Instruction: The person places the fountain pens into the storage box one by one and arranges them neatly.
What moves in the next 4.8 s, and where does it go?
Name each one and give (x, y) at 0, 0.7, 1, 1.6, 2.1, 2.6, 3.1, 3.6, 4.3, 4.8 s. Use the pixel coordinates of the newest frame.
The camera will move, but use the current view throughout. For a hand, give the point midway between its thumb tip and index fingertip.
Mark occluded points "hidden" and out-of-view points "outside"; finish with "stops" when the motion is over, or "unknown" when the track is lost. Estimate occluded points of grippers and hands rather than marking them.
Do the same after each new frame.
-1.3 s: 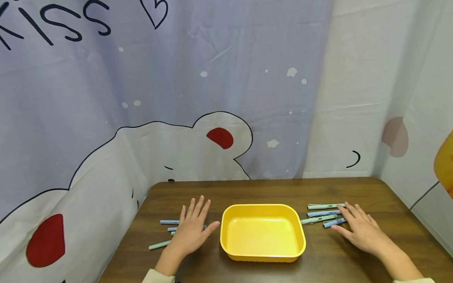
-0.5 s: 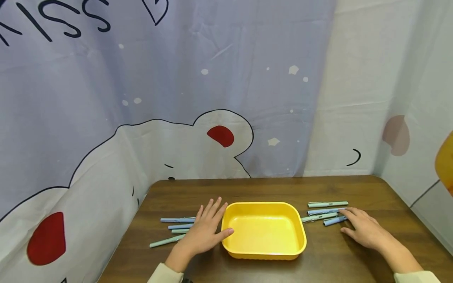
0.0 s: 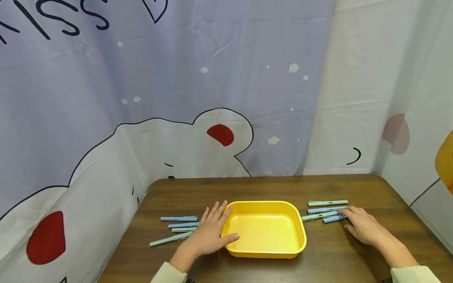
blue fountain pen: (338, 218) (341, 221) (341, 223) (339, 221) (329, 216) (317, 217) (303, 217) (293, 218) (280, 220) (271, 223)
right hand: (336, 218) (338, 221) (338, 224) (334, 221) (324, 217) (310, 213) (296, 211) (286, 211) (273, 211) (265, 216)

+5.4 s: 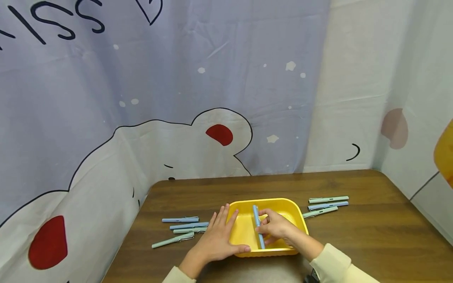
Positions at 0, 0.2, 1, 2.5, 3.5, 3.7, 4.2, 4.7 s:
blue fountain pen: (259, 227) (253, 228) (241, 229) stops
right hand: (254, 221) (248, 223) (238, 227) (252, 226) (286, 207) (292, 205) (301, 206) (304, 215)

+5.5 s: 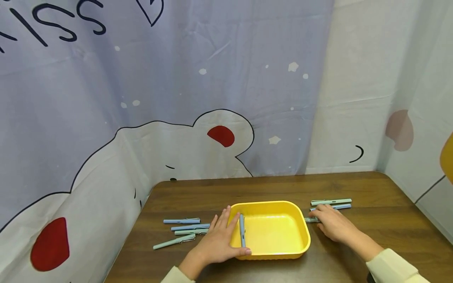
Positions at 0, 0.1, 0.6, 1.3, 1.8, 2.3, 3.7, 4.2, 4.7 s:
mint green fountain pen: (319, 220) (319, 222) (325, 220) (325, 220) (317, 218) (308, 217) (274, 225) (267, 228) (260, 230)
right hand: (309, 220) (310, 221) (313, 217) (312, 208) (306, 204) (297, 203) (266, 212) (260, 215) (254, 219)

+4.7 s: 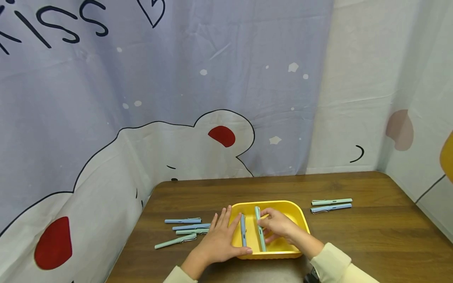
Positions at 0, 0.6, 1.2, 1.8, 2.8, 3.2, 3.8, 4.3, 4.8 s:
mint green fountain pen: (260, 229) (256, 230) (252, 231) stops
right hand: (255, 218) (251, 221) (248, 223) (247, 222) (248, 231) (253, 225) (269, 219) (294, 205) (310, 204)

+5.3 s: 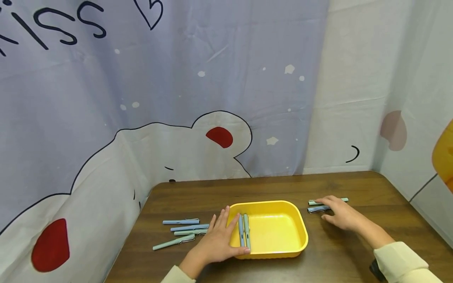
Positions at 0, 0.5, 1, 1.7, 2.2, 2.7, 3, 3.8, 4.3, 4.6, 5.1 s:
blue fountain pen: (326, 208) (326, 209) (326, 210) (328, 214) (327, 213) (325, 214) (321, 213) (305, 213) (293, 214) (287, 216) (274, 221)
right hand: (314, 208) (316, 210) (317, 211) (318, 214) (317, 210) (315, 204) (313, 202) (299, 201) (287, 201) (280, 204) (267, 209)

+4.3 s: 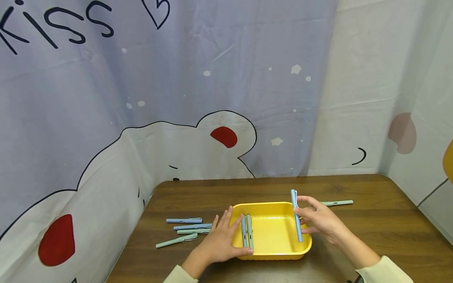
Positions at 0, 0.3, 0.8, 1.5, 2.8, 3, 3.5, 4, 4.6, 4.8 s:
blue fountain pen: (297, 215) (291, 218) (278, 222) (265, 228) (257, 233) stops
right hand: (291, 203) (284, 205) (270, 210) (258, 217) (254, 226) (254, 225) (254, 224) (264, 220) (279, 204) (285, 201)

